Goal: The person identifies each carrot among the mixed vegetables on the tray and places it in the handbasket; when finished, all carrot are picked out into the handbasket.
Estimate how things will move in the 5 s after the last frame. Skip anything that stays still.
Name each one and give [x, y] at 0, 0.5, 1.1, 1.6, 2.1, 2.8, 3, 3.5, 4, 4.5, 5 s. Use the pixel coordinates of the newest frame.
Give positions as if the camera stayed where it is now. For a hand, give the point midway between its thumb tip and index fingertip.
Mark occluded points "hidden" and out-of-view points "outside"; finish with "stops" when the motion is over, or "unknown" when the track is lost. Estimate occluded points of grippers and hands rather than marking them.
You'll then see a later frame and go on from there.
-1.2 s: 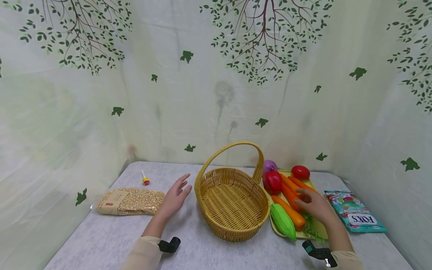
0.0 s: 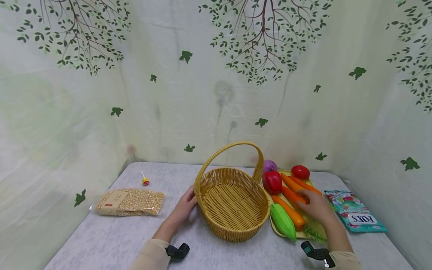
orange carrot with green top: [293, 197] [296, 194] [299, 184] [292, 183] [283, 185] [268, 188] [260, 188] [240, 191] [231, 195] [226, 199] [220, 206]
right hand: [286, 196] [295, 195] [299, 186] [294, 185] [285, 187] [271, 189] [263, 189] [244, 193] [233, 195] [229, 202] [220, 212]

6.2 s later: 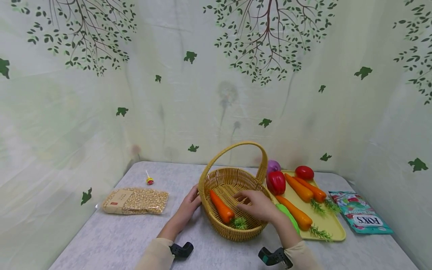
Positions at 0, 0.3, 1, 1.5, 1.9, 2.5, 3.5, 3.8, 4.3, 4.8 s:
orange carrot with green top: [296, 213] [296, 213] [296, 213] [296, 213] [296, 213] [296, 214] [296, 211] [296, 208] [297, 202] [291, 199]
right hand: [229, 202] [242, 192] [264, 190] [272, 193] [278, 196] [288, 210] [292, 214] [293, 211] [291, 204] [286, 200]

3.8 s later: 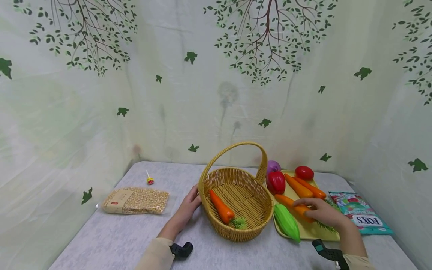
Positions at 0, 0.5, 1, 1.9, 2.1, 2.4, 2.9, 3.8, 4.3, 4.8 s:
orange carrot with green top: [295, 208] [295, 202] [290, 198] [269, 198] [267, 195] [259, 194] [245, 193] [232, 198] [230, 201] [229, 201]
right hand: [292, 210] [290, 203] [286, 200] [267, 201] [264, 199] [256, 199] [241, 197] [228, 200] [227, 205] [228, 201]

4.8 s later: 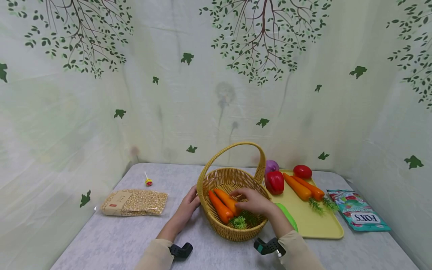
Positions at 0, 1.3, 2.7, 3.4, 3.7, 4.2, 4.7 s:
right hand: [226, 201] [261, 177] [293, 185] [290, 194] stops

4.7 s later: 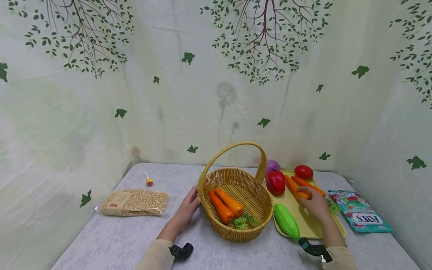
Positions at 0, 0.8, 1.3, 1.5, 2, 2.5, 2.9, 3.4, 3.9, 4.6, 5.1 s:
orange carrot with green top: [295, 189] [297, 182] [291, 184] [290, 185] [279, 185] [260, 191] [249, 191] [242, 193] [236, 195] stops
right hand: [292, 193] [297, 187] [295, 184] [294, 184] [284, 185] [264, 191] [250, 194] [242, 194] [235, 197] [233, 198] [233, 191]

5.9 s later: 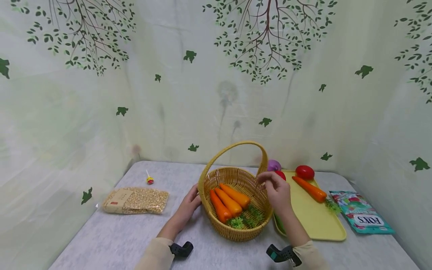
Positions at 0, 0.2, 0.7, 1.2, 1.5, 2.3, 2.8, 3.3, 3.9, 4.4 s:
orange carrot with green top: [311, 190] [311, 190] [311, 190] [307, 186] [308, 187] [305, 191] [303, 194] [303, 193] [301, 183] [293, 186]
right hand: [256, 177] [270, 172] [289, 172] [298, 183] [301, 187] [304, 195] [301, 195] [301, 193] [301, 185] [295, 187]

